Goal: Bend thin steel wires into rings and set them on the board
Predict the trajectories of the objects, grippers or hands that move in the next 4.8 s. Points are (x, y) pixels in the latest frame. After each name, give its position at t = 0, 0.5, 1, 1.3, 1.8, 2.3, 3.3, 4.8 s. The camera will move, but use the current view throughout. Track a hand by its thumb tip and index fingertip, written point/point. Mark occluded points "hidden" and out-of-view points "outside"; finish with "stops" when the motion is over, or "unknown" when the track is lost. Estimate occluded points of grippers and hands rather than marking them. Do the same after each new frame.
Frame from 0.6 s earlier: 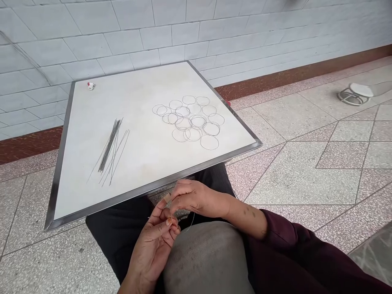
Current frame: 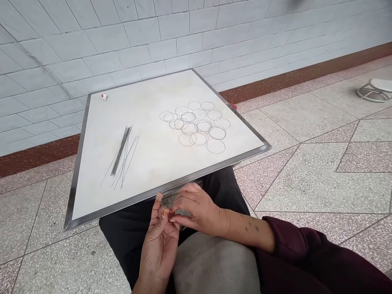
thin steel wire ring: (175, 207) (174, 204) (169, 199) (169, 199) (167, 196) (166, 197) (174, 201) (180, 196)
left hand: (166, 212)/(159, 195) (165, 210)/(154, 196) (160, 210)/(151, 196) (162, 210)/(151, 198) (161, 209)/(151, 200) (157, 211)/(149, 199) (164, 211)/(156, 198) (167, 206)/(163, 195)
right hand: (170, 218)/(175, 213) (170, 215)/(172, 217) (169, 215)/(166, 213) (170, 211)/(167, 214) (173, 211)/(172, 216) (169, 222)/(171, 192) (171, 232)/(171, 178) (174, 217)/(172, 175)

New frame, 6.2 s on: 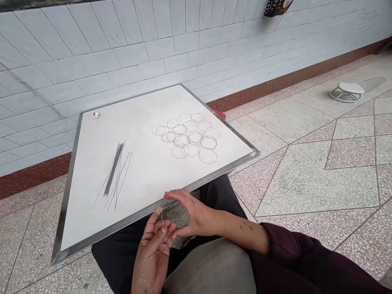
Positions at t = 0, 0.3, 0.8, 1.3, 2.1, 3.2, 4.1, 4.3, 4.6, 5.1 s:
thin steel wire ring: (175, 216) (176, 216) (175, 213) (173, 209) (177, 217) (189, 225) (189, 234) (188, 234) (186, 233) (184, 228)
left hand: (166, 225)/(157, 211) (167, 226)/(157, 208) (166, 223)/(157, 206) (165, 218)/(157, 206) (169, 228)/(158, 214) (179, 224)/(167, 204) (176, 222)/(168, 202) (178, 222)/(167, 201) (177, 220)/(167, 200) (173, 221)/(167, 203)
right hand: (173, 242)/(165, 195) (175, 249)/(164, 196) (173, 242)/(163, 193) (173, 237)/(164, 191) (177, 246)/(168, 198) (179, 226)/(174, 221) (181, 221)/(181, 225) (179, 225)/(178, 228) (178, 224)/(175, 227) (183, 211)/(176, 216)

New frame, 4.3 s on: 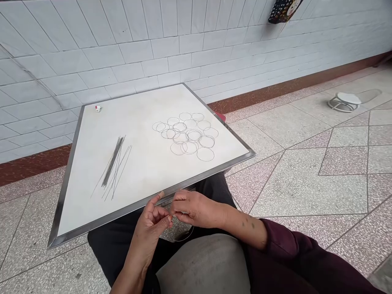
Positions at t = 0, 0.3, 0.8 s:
right hand: (174, 215)/(173, 218) (173, 214)/(169, 216) (178, 202)/(172, 206)

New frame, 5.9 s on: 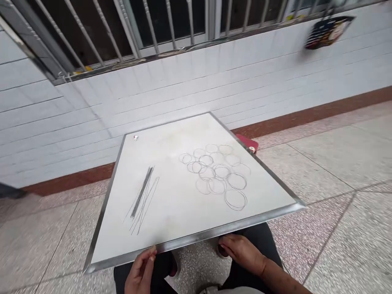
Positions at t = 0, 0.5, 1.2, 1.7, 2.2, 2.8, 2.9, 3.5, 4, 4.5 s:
thin steel wire: hidden (146, 199) (147, 197) (152, 202) (207, 249) (186, 244) (186, 244) (185, 243) (183, 243) (194, 267)
left hand: (156, 251)/(157, 248) (152, 204)/(147, 198) (156, 202)/(152, 196) (162, 210)/(156, 197) (205, 257)/(205, 230) (184, 244)/(186, 237) (182, 243)/(185, 237) (176, 240)/(177, 236) (169, 242)/(168, 239) (177, 256)/(177, 260)

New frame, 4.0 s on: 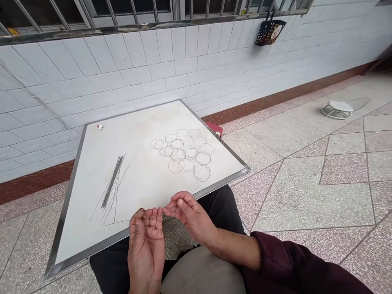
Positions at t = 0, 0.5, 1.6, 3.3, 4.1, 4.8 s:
thin steel wire: (153, 212) (162, 226) (166, 263) (174, 261) (185, 266) (193, 261)
left hand: (140, 216)/(139, 214) (146, 223)/(147, 226) (163, 259)/(175, 266) (167, 253)/(173, 262) (181, 256)/(189, 257) (183, 258)/(189, 264)
right hand: (181, 200)/(175, 201) (185, 201)/(172, 198) (184, 252)/(157, 241) (173, 250)/(169, 252) (182, 249)/(181, 249) (183, 250)/(180, 253)

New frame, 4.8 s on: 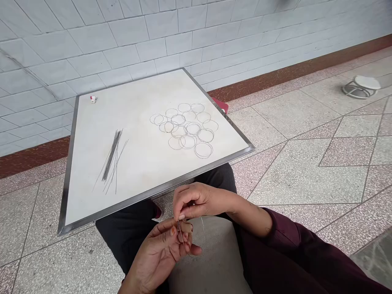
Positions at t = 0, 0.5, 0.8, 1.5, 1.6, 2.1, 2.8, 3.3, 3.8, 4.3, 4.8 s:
thin steel wire: (189, 231) (188, 233) (187, 234) (185, 234) (186, 235) (185, 230) (180, 219) (182, 216) (183, 217) (183, 212) (182, 212)
left hand: (179, 228)/(185, 233) (181, 228)/(182, 229) (179, 231)/(182, 228) (176, 229)/(176, 228) (176, 230)/(176, 232) (175, 230)/(174, 237) (165, 227)/(163, 228) (170, 226)/(166, 225) (170, 223)/(167, 223) (170, 224)/(166, 222) (176, 225)/(176, 222)
right hand: (179, 221)/(177, 223) (178, 218)/(170, 220) (179, 220)/(168, 225) (178, 216)/(168, 220) (175, 219)/(169, 221) (177, 215)/(172, 215) (192, 266)/(160, 204) (190, 257)/(165, 205) (192, 262)/(165, 202) (189, 252)/(168, 194) (179, 249)/(163, 216)

